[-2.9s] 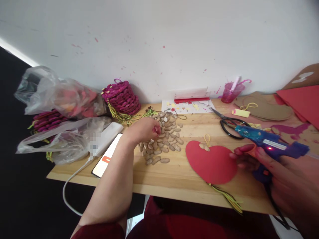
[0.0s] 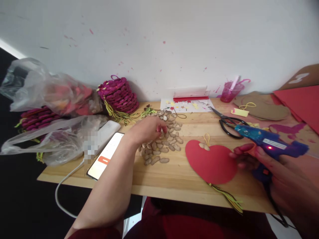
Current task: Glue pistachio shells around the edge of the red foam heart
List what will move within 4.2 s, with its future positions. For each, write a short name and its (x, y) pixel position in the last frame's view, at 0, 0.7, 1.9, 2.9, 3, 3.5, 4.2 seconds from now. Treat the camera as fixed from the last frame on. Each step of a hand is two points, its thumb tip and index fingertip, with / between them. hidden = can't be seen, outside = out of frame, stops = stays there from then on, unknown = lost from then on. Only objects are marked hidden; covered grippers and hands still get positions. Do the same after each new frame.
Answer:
left hand: (158, 133)/(166, 134) (149, 117)/(151, 119) (137, 110)/(136, 116) (139, 120)/(144, 121) (141, 118)/(147, 120) (141, 118)/(148, 117) (152, 123)/(157, 124)
right hand: (252, 146)/(244, 150) (251, 146)/(243, 149) (245, 150)/(245, 147) (245, 149)/(244, 148) (249, 151)/(249, 147) (248, 151)/(246, 149) (247, 149)/(242, 149)

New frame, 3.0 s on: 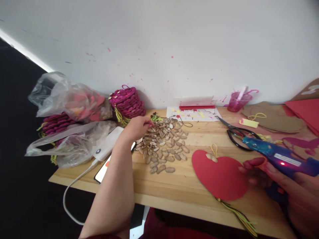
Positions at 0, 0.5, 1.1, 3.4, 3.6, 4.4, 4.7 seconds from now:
tan nut shell: hidden hidden hidden hidden hidden (154, 129) (174, 130)
left hand: (148, 126)/(153, 128) (148, 125)/(154, 125) (158, 131)/(163, 132) (147, 133)/(153, 132) (149, 132)/(154, 131) (155, 133)/(157, 131) (176, 132)/(175, 130)
right hand: (260, 165)/(260, 161) (259, 166)/(257, 163) (258, 164)/(253, 163) (257, 165)/(253, 161) (264, 161)/(256, 163) (260, 161)/(256, 164) (259, 162)/(251, 163)

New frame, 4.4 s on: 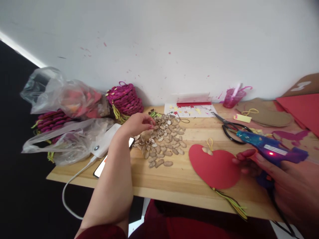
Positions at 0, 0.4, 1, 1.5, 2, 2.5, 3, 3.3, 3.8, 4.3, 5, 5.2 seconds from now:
blue hot glue gun: (272, 151) (273, 151) (271, 151) (275, 152) (271, 151) (272, 151) (272, 151) (286, 153) (287, 160) (288, 162) (285, 161) (285, 161)
tan nut shell: (153, 125) (172, 126) (192, 137) (189, 137) (189, 137) (189, 137) (189, 137) (189, 137) hidden hidden hidden hidden
tan nut shell: hidden hidden hidden hidden hidden hidden hidden (176, 140) (222, 155) (221, 153) (221, 153) (219, 152)
left hand: (153, 129)/(155, 127) (173, 127)/(173, 126) (191, 136)/(189, 136) (171, 119)/(169, 110) (167, 138)/(171, 140) (171, 134)/(169, 138) (173, 140)/(173, 141) (175, 141)/(174, 142) (220, 154)/(217, 155) (218, 149)/(213, 147) (216, 151)/(216, 152) (214, 151)/(214, 152)
right hand: (252, 152)/(248, 155) (250, 153)/(244, 155) (251, 151)/(245, 156) (251, 154)/(245, 156) (249, 153)/(244, 155) (248, 153)/(243, 155) (251, 153)/(246, 155) (262, 154)/(257, 155) (265, 162)/(257, 163) (267, 165)/(257, 165) (264, 165)/(256, 165) (264, 164)/(255, 165)

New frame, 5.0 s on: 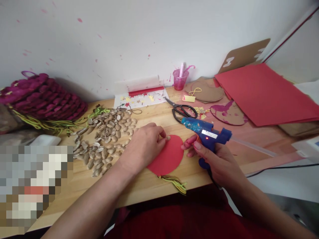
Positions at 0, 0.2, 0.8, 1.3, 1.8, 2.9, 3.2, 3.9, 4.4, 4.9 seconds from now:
blue hot glue gun: (207, 135) (207, 135) (207, 135) (206, 136) (203, 137) (224, 159) (222, 159) (221, 159) (222, 157) (222, 157)
left hand: (163, 138)/(165, 138) (162, 138)/(163, 139) (162, 135)/(164, 134) (164, 136)/(165, 139) (164, 139)/(165, 140) (170, 135)/(166, 135) stops
right hand: (194, 143)/(190, 144) (194, 142)/(189, 144) (192, 142)/(189, 143) (192, 143)/(188, 144) (192, 143)/(187, 144) (212, 168)/(201, 174) (208, 166)/(198, 169) (208, 168)/(199, 173) (207, 164)/(196, 168) (208, 165)/(198, 169)

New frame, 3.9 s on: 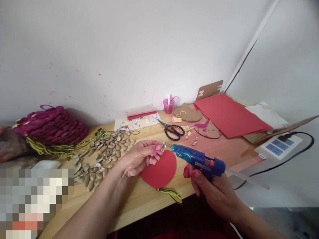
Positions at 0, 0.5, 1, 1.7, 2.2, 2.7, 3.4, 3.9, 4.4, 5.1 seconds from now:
blue hot glue gun: (201, 163) (201, 161) (201, 161) (202, 161) (200, 167) (199, 166) (199, 166) (200, 166) (199, 166) (192, 144)
left hand: (163, 148)/(162, 148) (163, 148)/(162, 148) (163, 147)/(160, 149) (163, 147)/(160, 149) (163, 146)/(158, 148) (163, 146)/(159, 148) (162, 146)/(159, 148) (162, 146)/(158, 149) (161, 144)/(158, 146) (161, 155)/(161, 155)
right hand: (193, 170)/(189, 178) (192, 167)/(186, 174) (192, 168)/(188, 175) (192, 168)/(189, 178) (191, 175)/(186, 179) (190, 175)/(187, 181) (190, 176)/(187, 182) (190, 175)/(189, 181) (192, 175)/(188, 175) (187, 147)/(183, 153)

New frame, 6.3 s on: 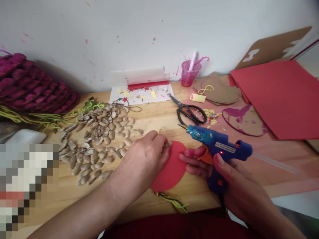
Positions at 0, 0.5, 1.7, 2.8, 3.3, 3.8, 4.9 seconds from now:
left hand: (166, 146)/(166, 146) (166, 147)/(166, 146) (146, 161)/(168, 147) (150, 165)/(169, 143) (152, 161)/(170, 147) (160, 146)/(169, 148) (167, 150)/(166, 152)
right hand: (211, 152)/(200, 155) (211, 153)/(200, 156) (211, 153)/(200, 154) (209, 151)/(198, 153) (212, 148)/(199, 150) (217, 152)/(204, 148) (209, 156)/(200, 152)

